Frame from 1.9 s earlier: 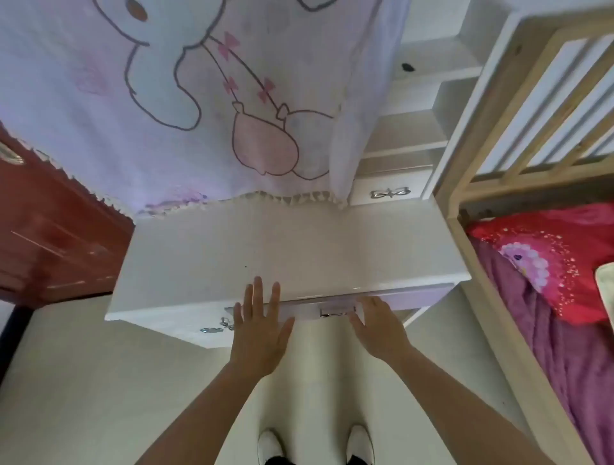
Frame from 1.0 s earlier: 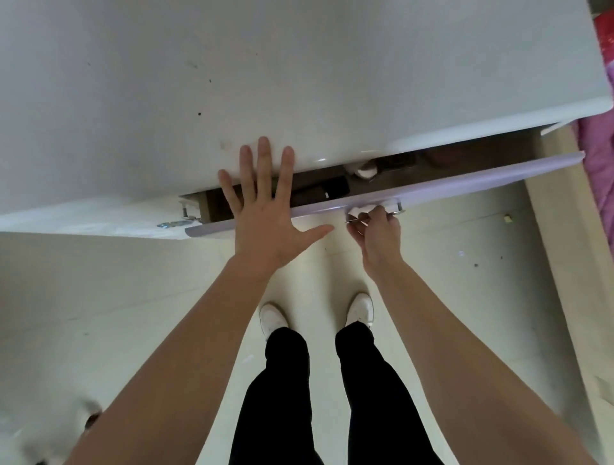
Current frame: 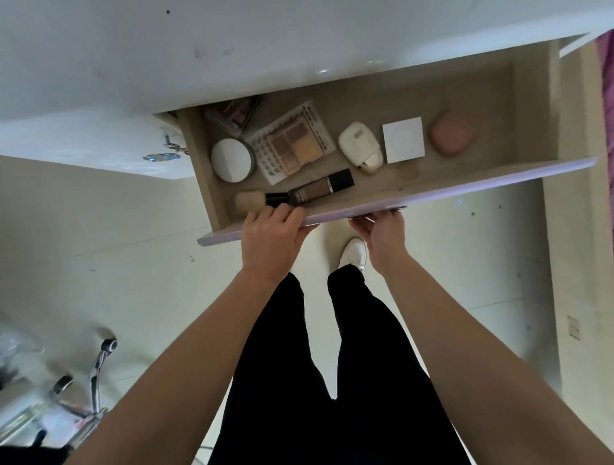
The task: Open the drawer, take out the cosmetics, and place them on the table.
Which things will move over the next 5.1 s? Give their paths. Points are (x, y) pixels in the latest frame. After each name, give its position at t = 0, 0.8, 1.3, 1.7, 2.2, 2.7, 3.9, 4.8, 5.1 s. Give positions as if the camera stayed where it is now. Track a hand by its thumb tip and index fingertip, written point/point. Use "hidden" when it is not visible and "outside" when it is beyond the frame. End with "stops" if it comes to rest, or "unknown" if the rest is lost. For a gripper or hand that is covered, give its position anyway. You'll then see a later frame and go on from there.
wooden drawer with lilac front: (379, 151) (368, 171) stops
round white powder compact: (232, 160) (232, 160) (234, 164) (218, 170) outside outside outside stops
brown square contour palette: (295, 145) (295, 145) (302, 140) (314, 138) outside outside outside stops
false eyelash tray: (288, 144) (288, 144) (288, 144) (288, 144) (288, 144) (288, 144) (288, 144) (301, 139) (303, 139)
white oval cosmetic bottle: (361, 147) (361, 147) (361, 147) (361, 147) (361, 147) (361, 147) (361, 147) (371, 154) (404, 126)
left hand: (313, 216)/(292, 221) (241, 183)/(229, 140) (238, 194)/(232, 157) (244, 194)/(214, 147) (5, 77)/outside outside (149, 87)/(124, 44) (298, 176)/(283, 120) (298, 175)/(288, 115)
right hand: (372, 212)/(366, 205) (298, 159)/(324, 115) (294, 165)/(307, 113) (305, 172)/(323, 90) (162, 61)/outside outside (258, 107)/(257, 78) (360, 170)/(374, 135) (401, 125)/(428, 112)

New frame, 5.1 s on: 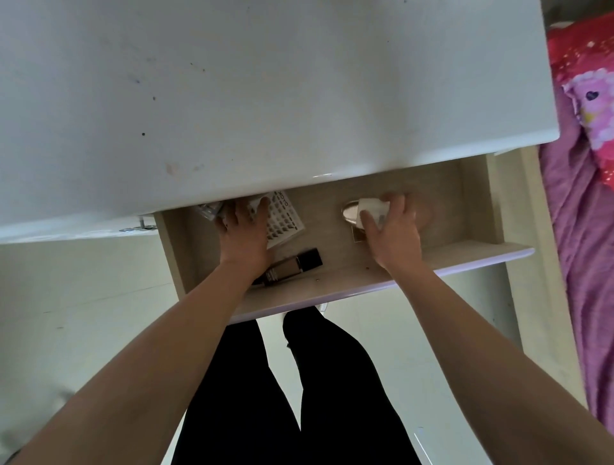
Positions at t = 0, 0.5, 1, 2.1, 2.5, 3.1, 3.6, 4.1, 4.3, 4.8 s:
false eyelash tray: (275, 219) (277, 221) (209, 236) outside outside stops
white oval cosmetic bottle: (367, 212) (358, 220) (304, 226) outside outside stops
small white-topped square box: (363, 228) (363, 233) hidden hidden (17, 99) stops
beige foundation bottle with round black cap: (248, 278) (248, 278) (248, 278) (248, 278) (248, 278) (248, 278) (246, 276) (243, 281) (240, 277) (189, 236)
dark foundation bottle with square black cap: (294, 266) (294, 266) (294, 266) (294, 266) (294, 266) (294, 266) (286, 267) (288, 272) (287, 273) (299, 250)
left hand: (270, 253)/(261, 199) (281, 257)/(266, 196) (219, 297)/(184, 211) outside outside (231, 247)/(223, 216) (249, 285)/(253, 264) (252, 288)/(245, 278) (250, 280)/(243, 274) (202, 231)/(188, 241)
right hand: (363, 214)/(387, 200) (346, 238)/(359, 206) (296, 260)/(305, 206) outside (76, 105)/(75, 8) (335, 231)/(339, 187) (302, 266)/(282, 251) (293, 277)/(301, 263) (298, 278)/(302, 265) (295, 259)/(314, 253)

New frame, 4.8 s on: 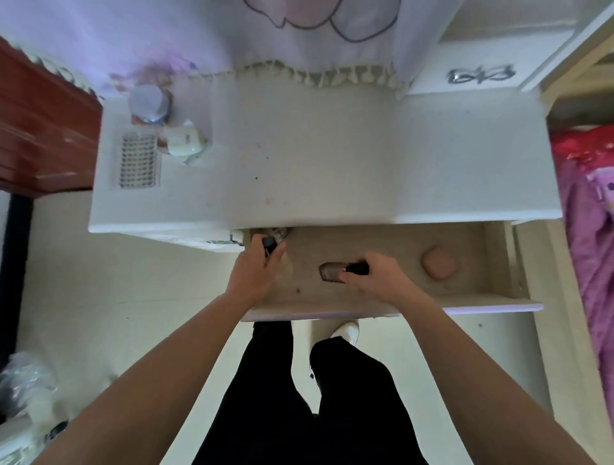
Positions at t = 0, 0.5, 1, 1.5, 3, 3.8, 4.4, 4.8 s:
beige foundation bottle with round black cap: (268, 247) (134, 125) (158, 77) (174, 91) hidden hidden (170, 91) (170, 91)
dark foundation bottle with square black cap: (343, 271) (282, 150) (216, 95) (207, 95) stops
pink rounded compact: (440, 263) (440, 263) (440, 263) (440, 263) (438, 257) (375, 250) (384, 261) (368, 239)
clear nine-shade eyeshadow palette: (281, 233) (281, 233) (281, 233) (281, 233) (281, 233) (306, 242) (314, 262) (291, 238)
left hand: (283, 243)/(271, 249) (138, 110)/(133, 114) (147, 68)/(146, 52) (154, 86)/(156, 63) (323, 286)/(320, 257) (310, 266)/(312, 242) (310, 284)/(305, 264) (289, 274)/(283, 240)
right hand: (341, 274)/(356, 273) (263, 149)/(277, 146) (184, 85)/(191, 88) (174, 79)/(197, 67) (402, 270)/(428, 242) (363, 278)/(355, 247) (382, 272)/(366, 263) (371, 257)/(350, 243)

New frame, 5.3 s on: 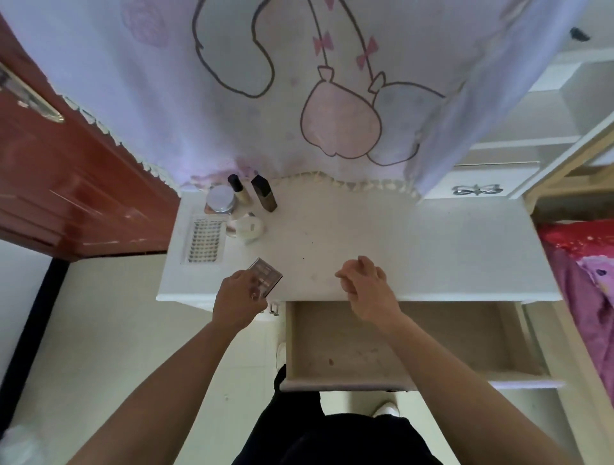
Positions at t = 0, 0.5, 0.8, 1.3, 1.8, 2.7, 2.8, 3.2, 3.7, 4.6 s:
wooden drawer with lilac front: (413, 345) (413, 345) (413, 345) (413, 345) (413, 345) (413, 345) (413, 345) (415, 345) (413, 335) (409, 305)
pink rounded compact: (355, 271) (300, 241) (284, 238) stops
clear nine-shade eyeshadow palette: (264, 277) (256, 254) stops
small clear blush case: (255, 289) (246, 265) (220, 256) (221, 252) stops
left hand: (263, 305)/(261, 287) (248, 275)/(250, 251) (230, 255)/(218, 243) (240, 240)/(222, 225) (325, 315)/(305, 290) (364, 329)/(341, 303) (374, 348)/(356, 323) (381, 393)/(373, 384) (376, 363)/(369, 357) (361, 311)/(361, 292)
right hand: (358, 291)/(339, 272) (293, 249)/(288, 239) (286, 250)/(279, 221) (302, 273)/(310, 244) (382, 330)/(378, 313) (412, 326)/(436, 302) (412, 342)/(431, 315) (419, 377)/(432, 384) (421, 361)/(427, 358) (427, 311)/(428, 284)

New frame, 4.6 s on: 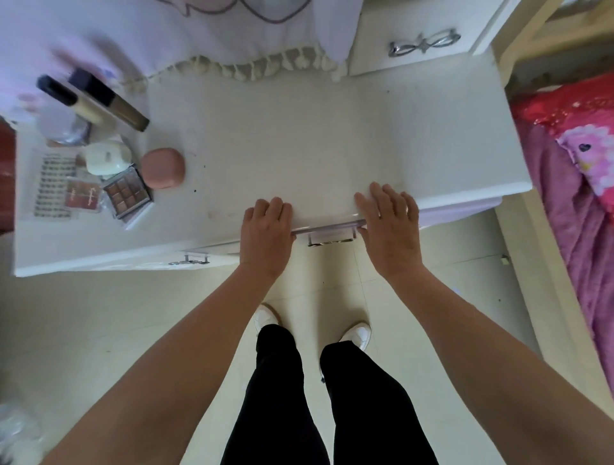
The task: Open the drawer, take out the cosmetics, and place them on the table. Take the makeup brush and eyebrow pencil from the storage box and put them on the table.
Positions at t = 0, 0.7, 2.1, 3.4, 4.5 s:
wooden drawer with lilac front: (341, 228) (274, 364) hidden hidden hidden

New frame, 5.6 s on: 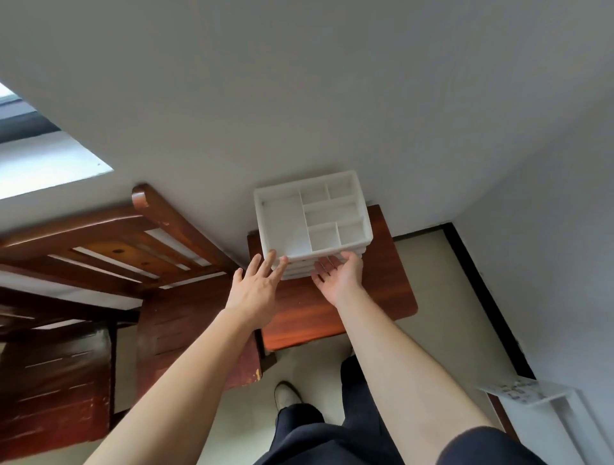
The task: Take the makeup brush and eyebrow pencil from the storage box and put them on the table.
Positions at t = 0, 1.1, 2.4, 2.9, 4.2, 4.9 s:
clear plastic organizer drawer: (317, 270) (314, 269) (326, 281) (323, 285) (321, 284) (320, 277)
yellow makeup brush and eyebrow pencil: hidden hidden (320, 286) (320, 286) (321, 273) (362, 293)
left hand: (265, 293)/(284, 252) (268, 291)/(282, 250) (270, 297)/(281, 251) (269, 300)/(267, 267) (275, 301)/(282, 306) (282, 294)/(288, 293)
right hand: (338, 254)/(324, 251) (322, 272)/(318, 252) (337, 300)/(338, 300) (349, 290)/(375, 264) (327, 265)/(323, 268) (363, 271)/(357, 260)

